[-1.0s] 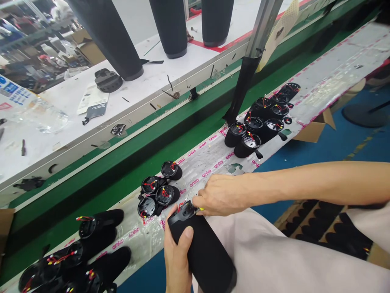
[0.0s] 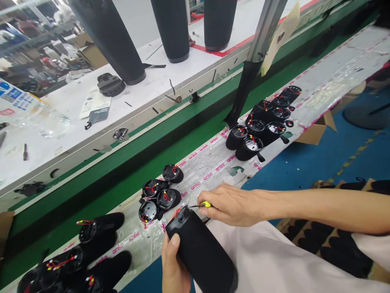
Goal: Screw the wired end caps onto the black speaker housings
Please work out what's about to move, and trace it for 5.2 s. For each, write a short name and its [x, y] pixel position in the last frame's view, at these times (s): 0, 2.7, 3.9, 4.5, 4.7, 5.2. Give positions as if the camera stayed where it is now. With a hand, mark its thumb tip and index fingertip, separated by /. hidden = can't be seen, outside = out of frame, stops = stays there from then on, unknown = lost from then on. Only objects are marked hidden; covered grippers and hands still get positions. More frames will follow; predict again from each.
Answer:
yellow and black utility knife: [206, 204] [208, 229] [196, 224] [205, 207] [207, 211] [210, 213]
black speaker housing with wires: [201, 251] [190, 238] [195, 245] [196, 241] [198, 238] [198, 230]
left hand: [177, 228]/[177, 212] [177, 229]/[168, 215] [181, 228]/[167, 218] [178, 223]/[173, 214] [175, 223]/[174, 214] [186, 218]/[174, 205]
right hand: [200, 211]/[200, 209] [204, 249]/[193, 232] [215, 223]/[208, 230] [200, 221]/[202, 211] [203, 240]/[199, 208] [210, 250]/[200, 209]

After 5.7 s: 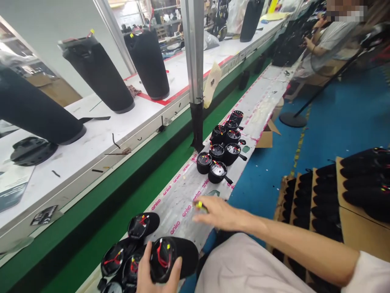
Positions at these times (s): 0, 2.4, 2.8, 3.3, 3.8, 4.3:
yellow and black utility knife: [202, 207] outside [183, 292] [181, 274] [179, 278] [180, 278]
black speaker housing with wires: [173, 258] [159, 246] stops
black speaker housing with wires: [204, 163] outside outside outside outside outside
left hand: [174, 248]/[151, 235] outside outside outside/[155, 290] outside/[167, 281] outside/[166, 291]
right hand: [195, 221]/[192, 206] [201, 281]/outside [197, 281]/[197, 288] [184, 283]/[173, 281] outside/[163, 285] outside/[171, 280]

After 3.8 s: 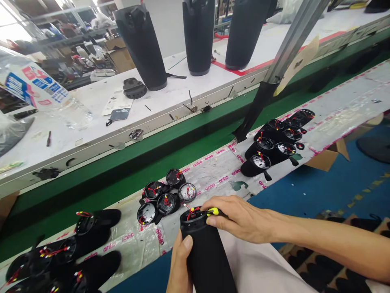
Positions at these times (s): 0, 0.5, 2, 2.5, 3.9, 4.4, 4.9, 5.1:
yellow and black utility knife: [214, 212] [213, 212] [199, 241] [196, 242] [195, 239] [195, 234] [200, 221] [201, 219]
black speaker housing with wires: [206, 252] [205, 255] hidden [188, 259] [189, 261] [190, 259] [185, 246] [187, 242]
left hand: [190, 231]/[195, 214] [185, 244]/[196, 217] unknown
right hand: [207, 221]/[199, 211] [199, 215]/[202, 213] [203, 249]/[206, 249] [200, 249]/[204, 250] [196, 245]/[201, 247] [198, 241]/[203, 241] [195, 248]/[192, 226] [197, 238]/[197, 225]

